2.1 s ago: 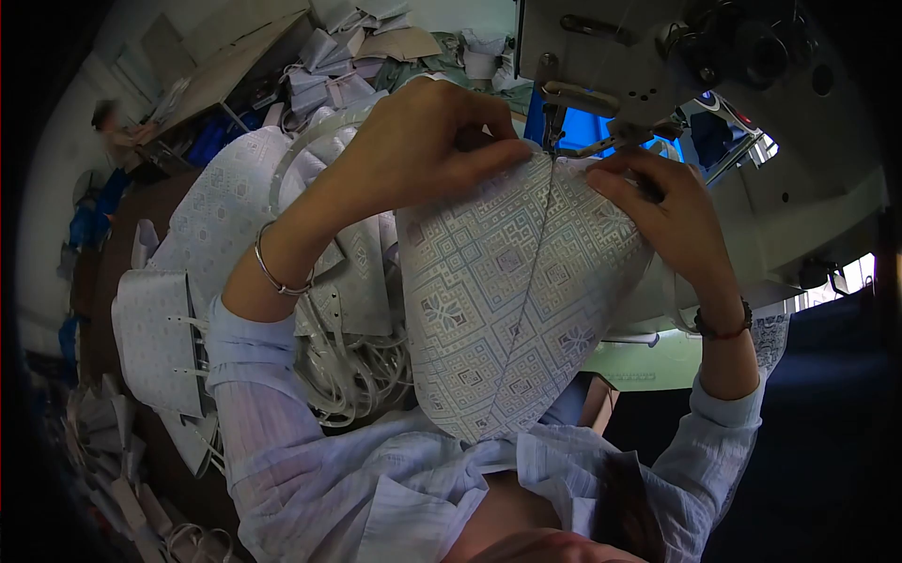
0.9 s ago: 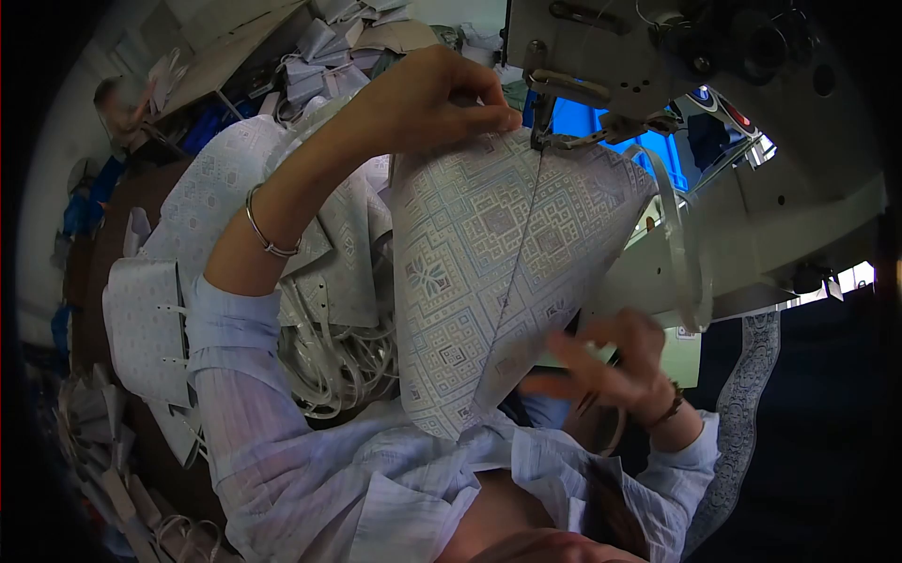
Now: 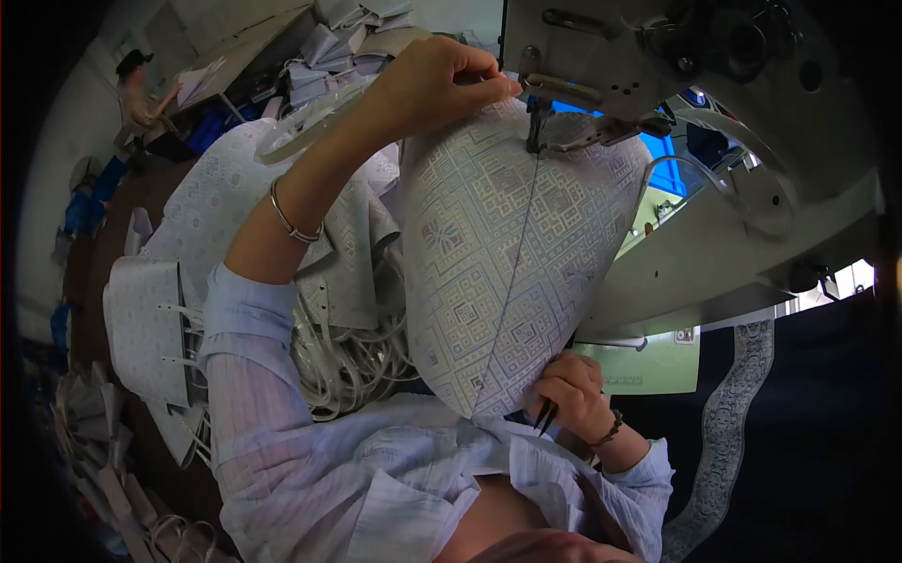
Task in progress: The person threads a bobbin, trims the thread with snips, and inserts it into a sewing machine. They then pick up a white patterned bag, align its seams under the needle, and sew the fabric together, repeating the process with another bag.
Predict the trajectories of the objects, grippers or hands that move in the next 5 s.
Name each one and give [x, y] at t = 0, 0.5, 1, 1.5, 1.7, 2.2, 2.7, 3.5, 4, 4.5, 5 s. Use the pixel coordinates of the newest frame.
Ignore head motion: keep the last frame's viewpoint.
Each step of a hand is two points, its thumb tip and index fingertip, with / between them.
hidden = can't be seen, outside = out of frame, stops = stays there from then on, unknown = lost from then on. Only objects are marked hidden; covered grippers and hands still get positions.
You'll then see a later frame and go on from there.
white patterned bag: [514, 253] [518, 229] [522, 212] [526, 197] [525, 188] [526, 172] [527, 159] [521, 146] [524, 154] [515, 154] [507, 161]
black thread snips: [545, 414] [563, 403] [582, 386] [596, 361] [605, 347] [615, 313] [624, 275] [627, 210] [621, 193] stops
left hand: [511, 96]/[487, 94] [454, 381]/[468, 386] [454, 348]/[469, 352] [458, 312]/[480, 309] [457, 302]/[478, 297] [467, 259]/[480, 264] [469, 219]/[488, 218] [481, 163]/[499, 156] [485, 141]/[505, 130] stops
right hand: [528, 390]/[540, 384] [541, 374]/[553, 368] [554, 359]/[568, 347] [571, 332]/[582, 316] [575, 322]/[587, 302] [591, 289]/[596, 264] [604, 252]/[606, 227] [613, 195]/[609, 172] [610, 181]/[607, 157] [608, 188]/[603, 159] [605, 186]/[595, 156]

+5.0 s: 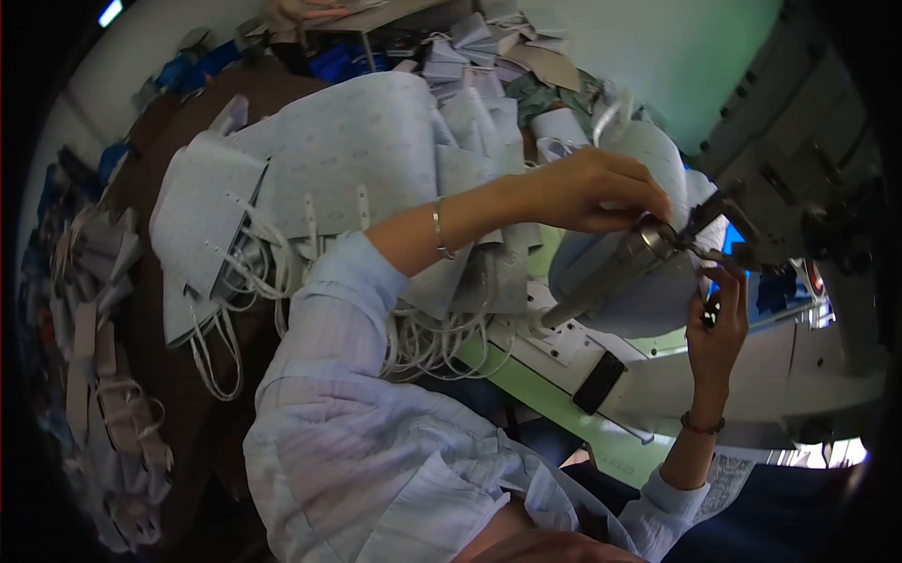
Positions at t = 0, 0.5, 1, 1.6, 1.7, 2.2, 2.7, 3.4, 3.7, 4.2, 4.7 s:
white patterned bag: [627, 232] [602, 249] [685, 232] [685, 232] [685, 232] [685, 232] [685, 232] [685, 232] [689, 309] [676, 313] [619, 87]
white patterned bag: [352, 152] [352, 152] [381, 192] [554, 385] [577, 376] [582, 364] [581, 371] [585, 372] [588, 355] stops
black thread snips: [710, 308] [671, 313] [625, 357] [749, 373] [744, 337] [724, 306] [725, 308] [727, 296] [737, 302] hidden hidden
left hand: [637, 220]/[662, 220] [556, 141]/[558, 108] [406, 92]/[392, 91] [661, 306]/[634, 292] [668, 277]/[650, 263] [665, 238]/[650, 221] [665, 231]/[652, 220] [669, 224]/[651, 215] [644, 245]/[665, 228] [672, 226]/[681, 226] [593, 18]/outside
right hand: [703, 296]/[709, 270] [658, 301]/[666, 284] [600, 340]/[609, 322] [718, 341]/[697, 347] [714, 312]/[697, 325] [699, 284]/[687, 304] [697, 281]/[686, 297] [700, 273]/[687, 286] [723, 275]/[726, 264] [700, 253]/[703, 232] [663, 351]/[672, 343]

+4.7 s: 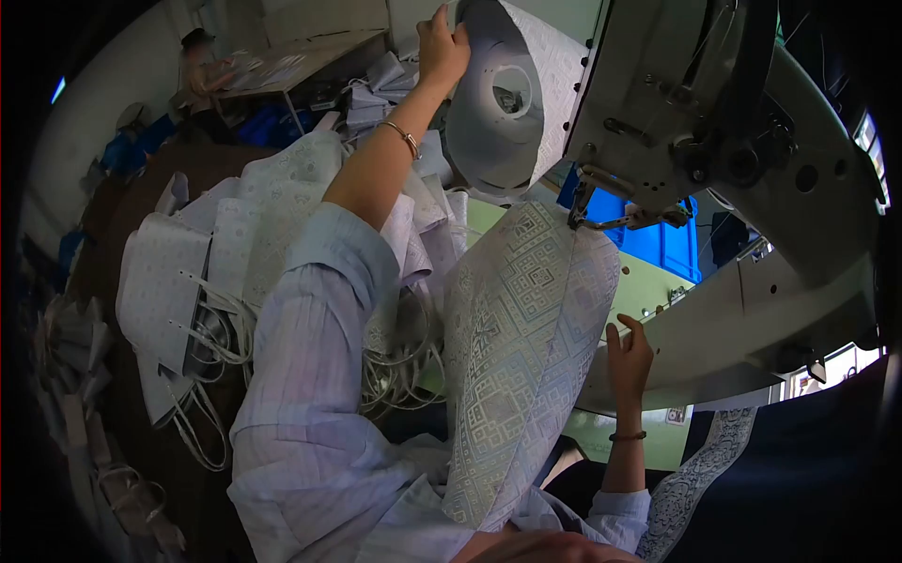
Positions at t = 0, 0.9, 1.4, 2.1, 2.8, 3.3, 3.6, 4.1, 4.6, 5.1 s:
white patterned bag: [524, 345] [542, 348] [531, 319] [533, 327] [541, 306] [546, 287] [549, 275] [553, 262] [552, 256] [545, 256]
black thread snips: hidden hidden hidden [555, 466] hidden hidden hidden hidden hidden [630, 354]
left hand: [472, 39]/[454, 25] [447, 493]/[504, 456] [454, 434]/[479, 443] [440, 448]/[456, 463] [449, 420]/[463, 427] [459, 387]/[475, 394] [467, 367]/[484, 373] [483, 330]/[501, 335] [497, 291]/[518, 296] [504, 258]/[525, 261]
right hand: [609, 328]/[618, 319] [589, 309]/[578, 306] [501, 450]/[528, 437] [524, 456]/[526, 459] [542, 427]/[544, 429] [563, 408]/[561, 402] [574, 396]/[575, 386] [587, 368]/[592, 353] [601, 347]/[601, 324] [622, 321]/[611, 293]

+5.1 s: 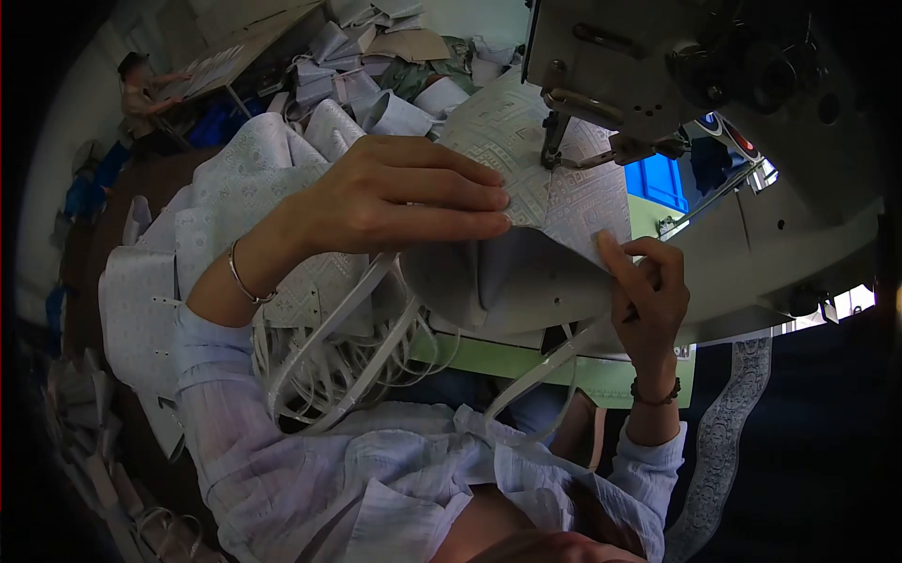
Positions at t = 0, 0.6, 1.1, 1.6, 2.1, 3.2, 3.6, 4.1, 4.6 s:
white patterned bag: [519, 204] [516, 214] [519, 236] [517, 293] [526, 319] [500, 287] [501, 288] [504, 290] [499, 278]
black thread snips: [631, 312] [640, 273] [641, 251] [597, 274] [603, 447] [668, 212] [670, 216] [670, 202] [666, 247]
left hand: [463, 222]/[489, 222] [470, 173]/[506, 178] [476, 160]/[518, 157] [461, 399]/[468, 384] [476, 458]/[483, 451] [509, 162]/[497, 153] [513, 163]/[499, 153] [523, 156]/[508, 145] [532, 138]/[502, 135]
right hand: [617, 272]/[601, 244] [620, 240]/[606, 201] [628, 230]/[608, 183] [610, 265]/[592, 213] [585, 434]/[590, 424] [622, 200]/[619, 190] [625, 201]/[623, 193] [626, 187]/[621, 178] [632, 216]/[639, 192]

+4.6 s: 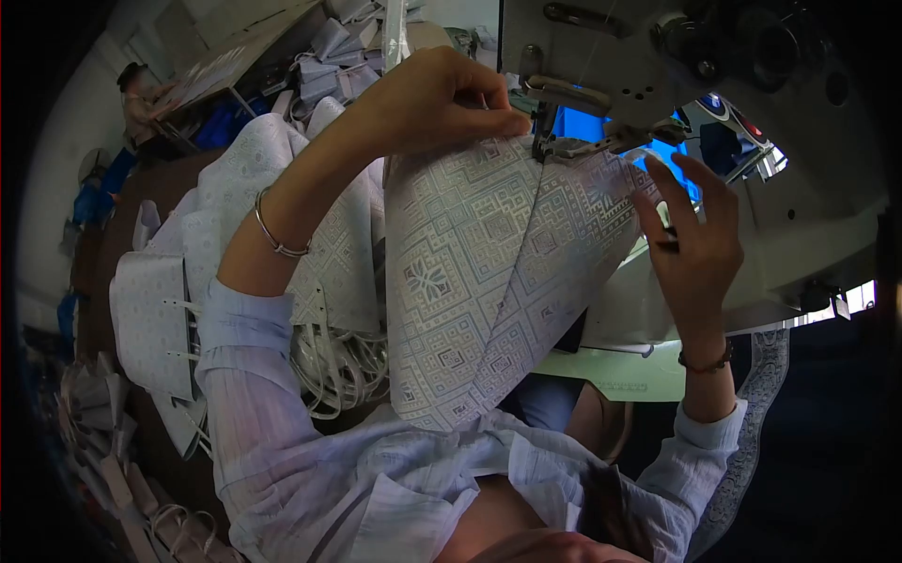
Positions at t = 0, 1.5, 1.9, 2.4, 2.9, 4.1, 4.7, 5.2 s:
white patterned bag: [493, 274] [515, 234] [514, 218] [522, 200] [522, 175] [521, 149] [526, 158] [517, 168]
black thread snips: [668, 239] [567, 414] [579, 403] [599, 375] [609, 342] [640, 235] [640, 217] [638, 223]
left hand: [521, 129]/[492, 127] [437, 375]/[450, 385] [442, 352]/[453, 359] [454, 315]/[464, 320] [463, 268]/[474, 273] [479, 172]/[500, 167] [484, 147]/[505, 141] [482, 147]/[506, 140]
right hand: [632, 206]/[638, 182] [549, 379]/[558, 381] [559, 364]/[570, 365] [572, 336]/[581, 331] [586, 301]/[594, 297] [619, 212]/[616, 196] [623, 188]/[617, 175] [620, 195]/[614, 182]

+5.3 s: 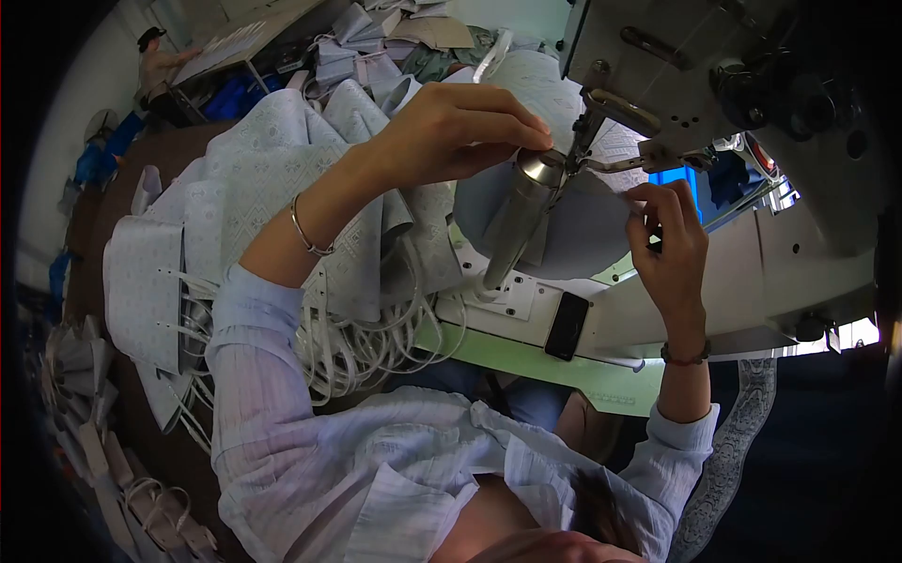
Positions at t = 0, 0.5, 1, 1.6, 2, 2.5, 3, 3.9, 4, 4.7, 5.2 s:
white patterned bag: [547, 176] [513, 201] [604, 155] [604, 155] [604, 155] [604, 155] [604, 155] [637, 255] [636, 246] [613, 206] [462, 14]
white patterned bag: [289, 204] [289, 204] [292, 283] [504, 331] [505, 309] stops
black thread snips: [655, 243] hidden hidden [688, 239] [646, 212] [656, 218] [658, 214] hidden hidden hidden [690, 549]
left hand: [517, 148]/[547, 143] [479, 160]/[477, 126] [327, 214]/[344, 187] [540, 204]/[535, 179] [534, 165]/[526, 153] [543, 165]/[530, 155] [541, 159]/[526, 153] [552, 168]/[564, 152] [568, 177]/[584, 166] [539, 86]/[545, 73] [433, 46]/[413, 4]
right hand: [639, 214]/[635, 198] [593, 215]/[580, 187] [523, 281]/[523, 256] [625, 229]/[614, 221] [591, 199]/[597, 213] [601, 200]/[606, 213] [599, 197]/[604, 206] [634, 183]/[642, 162] [641, 191]/[651, 162] [635, 176]/[642, 156] outside

